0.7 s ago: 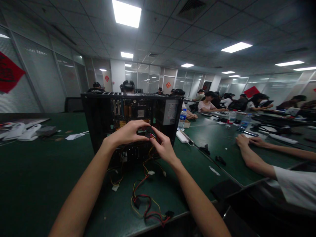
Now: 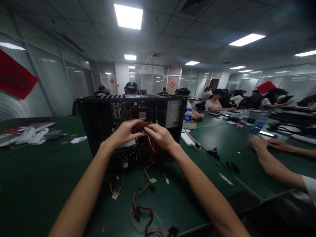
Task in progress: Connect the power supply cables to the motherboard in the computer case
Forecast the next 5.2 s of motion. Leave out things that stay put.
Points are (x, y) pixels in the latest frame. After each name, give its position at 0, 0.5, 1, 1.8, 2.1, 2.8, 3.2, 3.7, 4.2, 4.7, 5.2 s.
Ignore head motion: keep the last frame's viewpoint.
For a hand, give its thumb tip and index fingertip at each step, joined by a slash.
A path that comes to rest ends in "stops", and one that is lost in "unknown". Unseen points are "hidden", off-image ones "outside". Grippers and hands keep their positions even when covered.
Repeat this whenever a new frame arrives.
thick multicolored main power cable: (150, 138) (142, 135) (143, 139) stops
left hand: (144, 135)/(145, 124) (139, 129)/(141, 127) (140, 135)/(141, 134) (138, 135)/(138, 133) stops
right hand: (148, 133)/(142, 130) (146, 132)/(143, 132) (148, 136)/(146, 135) (148, 137)/(146, 136) (147, 135)/(145, 134) (145, 134)/(143, 133) stops

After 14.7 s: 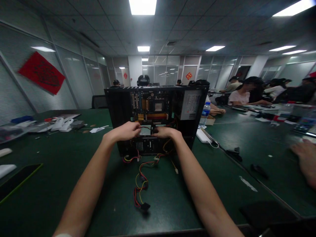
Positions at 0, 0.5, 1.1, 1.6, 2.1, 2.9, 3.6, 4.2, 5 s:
thick multicolored main power cable: (168, 126) (168, 125) (170, 136) (171, 125) (191, 124) (189, 125) (195, 124) (180, 126) (167, 126)
long power cable with black connectors: (142, 181) (142, 181) (142, 181) (143, 183) (134, 111) (142, 130) hidden hidden hidden
yellow power cable with white plug: (175, 169) (175, 169) (175, 169) (175, 169) (175, 169) (175, 169) (154, 155) (151, 128) (153, 129)
short power cable with white connectors: (129, 158) (131, 132) (136, 129) hidden hidden hidden hidden hidden hidden
left hand: (141, 130)/(140, 133) (134, 114)/(136, 115) (138, 129)/(140, 129) (152, 173)/(150, 170) (127, 105)/(130, 104) (136, 133)/(137, 132) (154, 132)/(154, 132) (143, 129)/(147, 131) (146, 130)/(149, 128)
right hand: (152, 136)/(153, 134) (149, 137)/(153, 138) (155, 133)/(154, 133) (164, 112)/(166, 112) (193, 105)/(192, 105) (187, 105)/(187, 105) (197, 102)/(196, 101) (175, 108)/(175, 109) (159, 112)/(160, 113)

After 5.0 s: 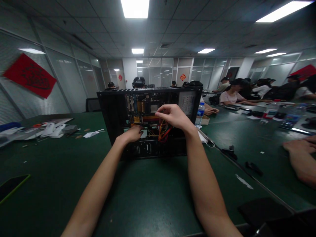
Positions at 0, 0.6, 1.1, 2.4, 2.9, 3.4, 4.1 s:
thick multicolored main power cable: (163, 129) (159, 128) (158, 129) (150, 130) (155, 133) (154, 132) (153, 132)
left hand: (142, 133)/(146, 131) (142, 137)/(146, 139) (152, 123)/(155, 115) (147, 121)/(150, 118) (149, 127)/(150, 129) stops
right hand: (155, 115)/(156, 116) (150, 112)/(152, 114) (148, 114)/(150, 118) (151, 124)/(149, 122) (161, 129)/(161, 130) (159, 128)/(158, 129) (158, 128)/(157, 128)

